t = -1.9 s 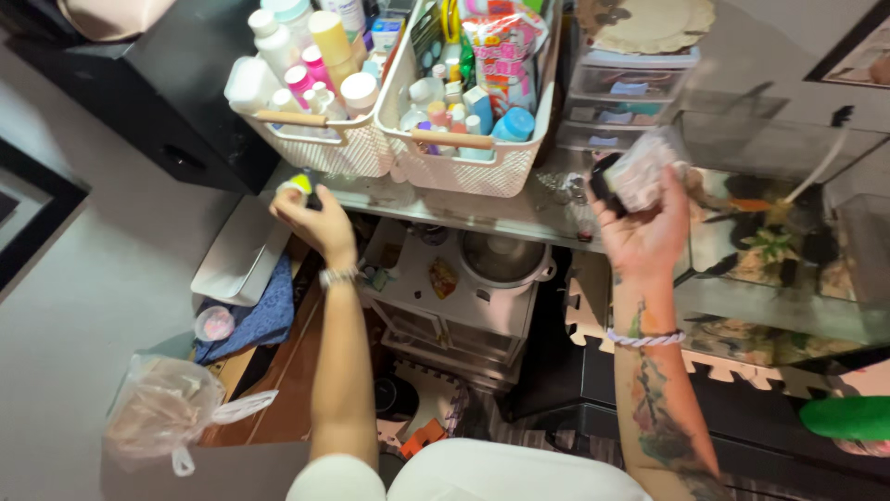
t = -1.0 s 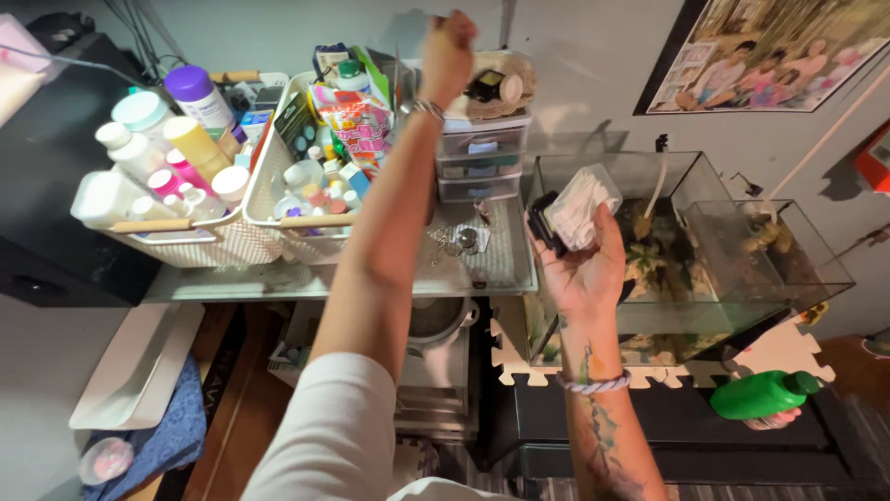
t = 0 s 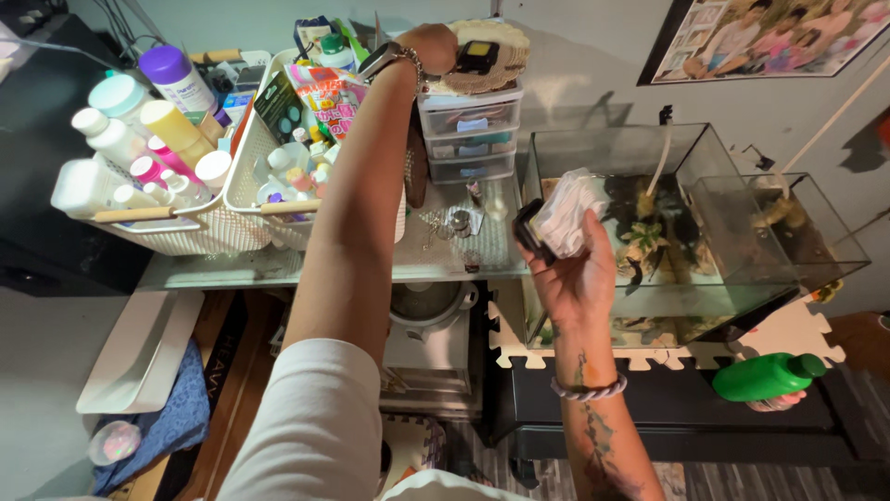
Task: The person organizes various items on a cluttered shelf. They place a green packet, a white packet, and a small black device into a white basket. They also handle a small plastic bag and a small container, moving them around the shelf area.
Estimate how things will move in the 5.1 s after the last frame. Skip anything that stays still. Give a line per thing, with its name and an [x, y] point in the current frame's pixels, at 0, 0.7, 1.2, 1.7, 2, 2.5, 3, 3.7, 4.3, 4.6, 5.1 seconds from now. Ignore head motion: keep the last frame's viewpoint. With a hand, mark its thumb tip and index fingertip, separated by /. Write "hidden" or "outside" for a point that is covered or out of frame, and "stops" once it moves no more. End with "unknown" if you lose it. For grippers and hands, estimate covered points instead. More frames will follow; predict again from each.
clear pack of cotton swabs: [570, 212] [588, 213] [573, 218] [572, 217] [564, 218] [564, 223] [565, 226] [531, 221] [519, 236] [528, 242] [525, 253]
small black clip device: [531, 232] [547, 231] [535, 237] [534, 237] [528, 238] [528, 243] [530, 247] [500, 243] [488, 262] [495, 267] [501, 274]
left hand: [445, 62]/[448, 59] [448, 76]/[449, 59] [455, 74]/[444, 63] [453, 76]/[445, 75] [463, 70]/[450, 78] [476, 69]/[459, 81] [483, 72]/[457, 75] [484, 176]/[466, 183] [470, 191]/[458, 185] [469, 174]/[468, 170] [472, 215]/[485, 205]
right hand: [596, 213]/[570, 199] [614, 216]/[589, 198] [600, 221]/[577, 204] [598, 221]/[577, 204] [590, 220]/[570, 203] [592, 224]/[569, 208] [592, 229]/[568, 210] [550, 223]/[539, 208] [532, 239]/[523, 220] [547, 245]/[537, 228] [548, 254]/[506, 240]

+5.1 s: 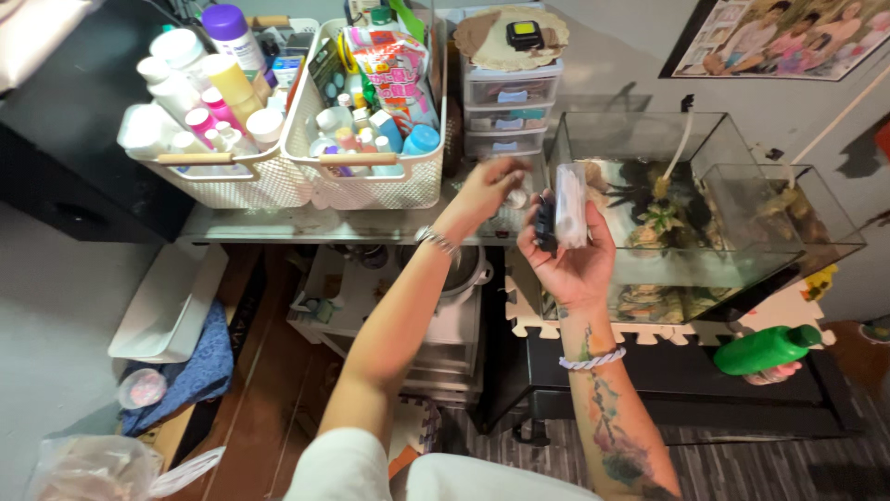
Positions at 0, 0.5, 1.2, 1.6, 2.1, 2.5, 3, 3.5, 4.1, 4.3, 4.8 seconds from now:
clear pack of cotton swabs: [570, 205] [528, 258] [534, 253] [568, 157] [583, 57] [571, 49] [619, 46] [612, 25] [604, 27] [607, 21] [587, 21]
small black clip device: [545, 224] [514, 278] [518, 279] [545, 181] [565, 76] [557, 74] [598, 59] [595, 41] [593, 45] [595, 42] [584, 43]
thin silver necklace with pendant: hidden [490, 267] [463, 184] [478, 181] [488, 131] [484, 87] [485, 81] [499, 46] hidden hidden hidden
left hand: [513, 176]/[525, 168] [488, 258]/[492, 255] [469, 208]/[466, 194] [464, 195]/[465, 195] [493, 136]/[481, 131] [494, 86]/[487, 92] [489, 78]/[489, 91] [500, 37]/[500, 40] [528, 32]/[534, 28] [551, 53]/[556, 50] [543, 65]/[549, 61]
right hand: [592, 206]/[553, 192] [545, 246]/[505, 252] [551, 245]/[526, 243] [593, 155]/[568, 148] [604, 40]/[583, 38] [591, 37]/[571, 40] [634, 38]/[606, 28] [632, 7]/[604, 12] [622, 3]/[590, 17] [625, 2]/[590, 17] outside/[584, 12]

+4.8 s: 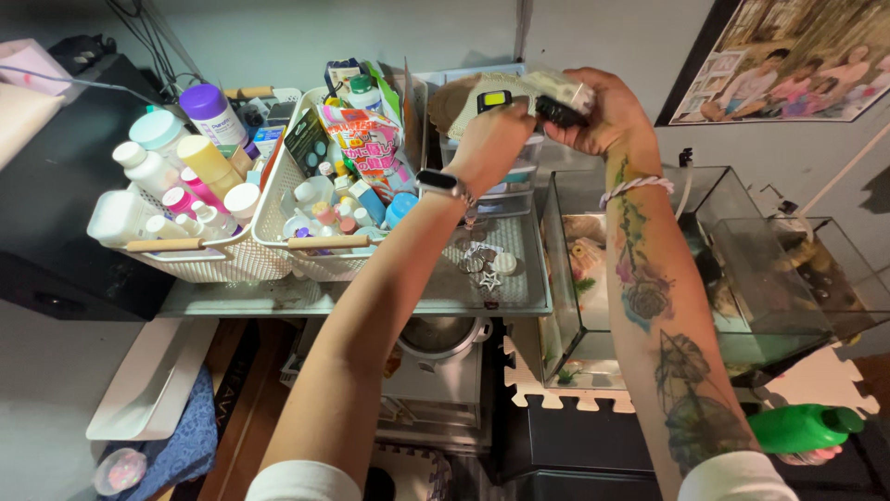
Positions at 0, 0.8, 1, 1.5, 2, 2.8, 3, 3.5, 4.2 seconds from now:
clear pack of cotton swabs: [560, 92] [553, 64] [553, 66] [564, 84] [560, 101] [578, 96] [574, 104] [559, 108] [501, 231]
small black clip device: [559, 113] [549, 88] [551, 90] [559, 103] [559, 126] [580, 125] [573, 129] [561, 135] [496, 257]
cream woven hand fan: [489, 107] [478, 100] [482, 100] [490, 106] [496, 112] [512, 103] [511, 105] [493, 111] [499, 113]
thin silver necklace with pendant: hidden hidden hidden [455, 135] [437, 121] [444, 66] [455, 106] [434, 135] [404, 133]
left hand: [517, 138]/[523, 133] [496, 143]/[499, 137] [491, 148]/[495, 143] [444, 104]/[458, 95] [431, 89]/[445, 80] [442, 12]/[447, 21] [451, 74]/[460, 69] [426, 111]/[440, 108] [380, 94]/[397, 89]
right hand: [574, 68]/[556, 83] [574, 49]/[545, 64] [573, 52]/[545, 68] [582, 65]/[555, 77] [568, 79]/[553, 91] [593, 80]/[566, 82] [585, 82]/[564, 83] [571, 84]/[557, 93] [508, 214]/[519, 196]

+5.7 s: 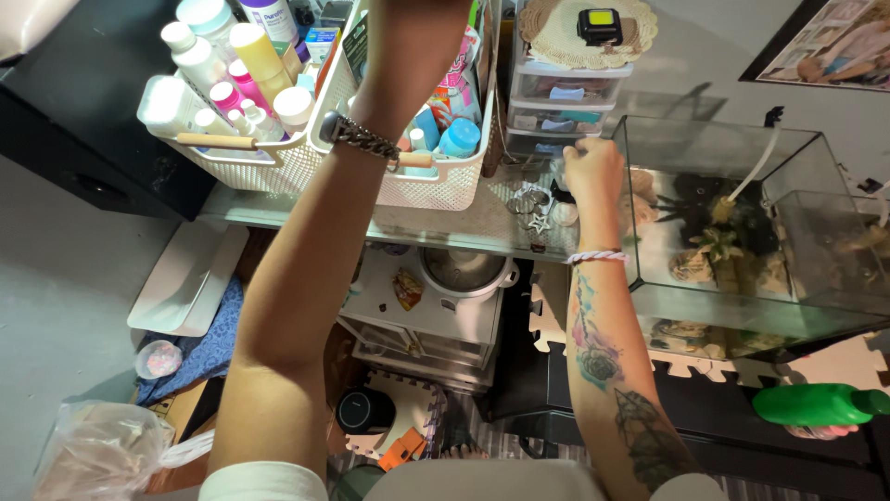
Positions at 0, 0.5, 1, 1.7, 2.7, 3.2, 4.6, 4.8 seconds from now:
clear pack of cotton swabs: [560, 171] [579, 182] stops
thin silver necklace with pendant: hidden [490, 82] [525, 228] [504, 312] [446, 330] [437, 312] [452, 327] [455, 327]
left hand: [454, 1]/outside outside [505, 211]/[515, 201] [497, 299]/[500, 293] [428, 327]/[438, 318] [405, 347]/[414, 332] [438, 328]/[434, 301] [445, 328]/[437, 305]
right hand: [566, 150]/[578, 145] [522, 145]/[507, 154] [544, 202]/[538, 204] [510, 275]/[509, 271] [456, 306]/[448, 308] [471, 288]/[464, 287] [468, 317]/[463, 316] [471, 319]/[466, 318]

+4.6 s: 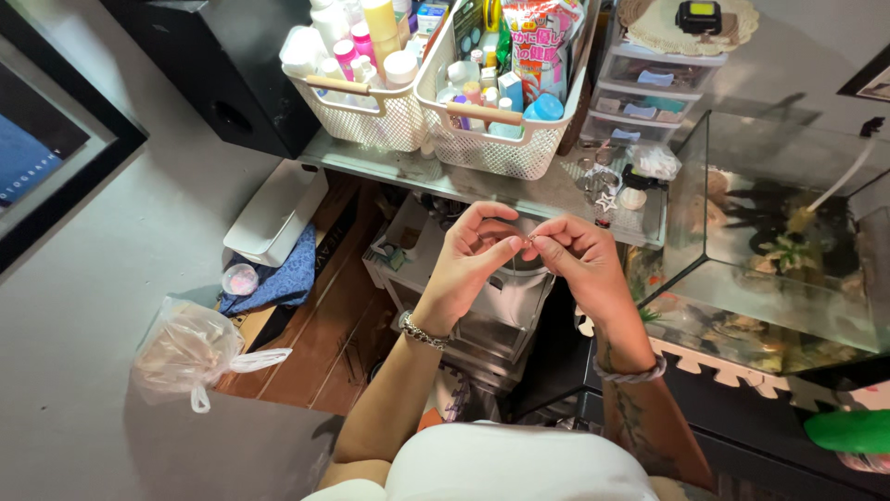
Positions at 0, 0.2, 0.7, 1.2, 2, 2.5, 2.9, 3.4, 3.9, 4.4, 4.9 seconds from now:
thin silver necklace with pendant: [526, 246] [528, 247] [531, 253] [519, 252] [515, 256] [520, 260] [518, 283] [532, 256] [540, 259] [562, 250] [576, 241]
left hand: [516, 241]/[515, 219] [522, 243]/[517, 222] [522, 244]/[515, 222] [511, 240]/[488, 228] [511, 243]/[482, 223] [518, 246]/[488, 223] [519, 246]/[490, 223] [527, 251]/[502, 231] [533, 256]/[532, 238] [549, 235]/[573, 231] [545, 267]/[548, 285]
right hand: [541, 241]/[535, 242] [543, 243]/[537, 244] [539, 247]/[535, 245] [523, 257]/[525, 242] [524, 255]/[522, 237] [524, 251]/[530, 237] [532, 246]/[535, 237] [537, 251]/[533, 247] [546, 251]/[539, 252] [568, 216]/[562, 223] [644, 169]/[630, 182]

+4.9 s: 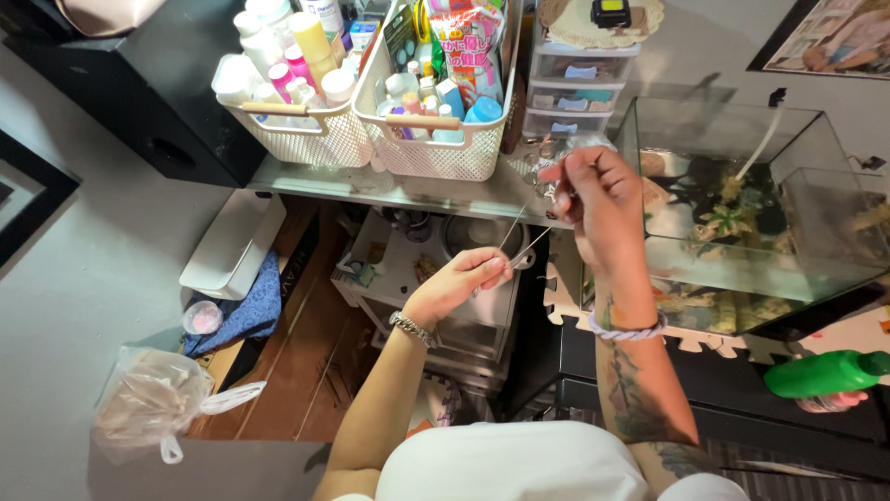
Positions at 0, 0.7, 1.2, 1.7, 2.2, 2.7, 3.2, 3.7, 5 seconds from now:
cream woven hand fan: [601, 19] [601, 19] [601, 19] [601, 19] [606, 1] outside outside outside outside
thin silver necklace with pendant: [527, 232] [522, 219] [536, 171] [558, 15] [557, 11] [569, 17] outside [584, 8] hidden
left hand: [503, 262]/[508, 279] [532, 224]/[535, 213] [527, 170]/[526, 178] outside/[566, 3] outside/[565, 2] outside outside outside [645, 46]/[606, 31]
right hand: [577, 156]/[566, 170] [512, 177]/[509, 184] [657, 118]/[646, 123] [682, 20]/[686, 17] [652, 21]/[656, 23] [671, 15]/[668, 6] [763, 12]/outside [784, 12]/[793, 1] outside

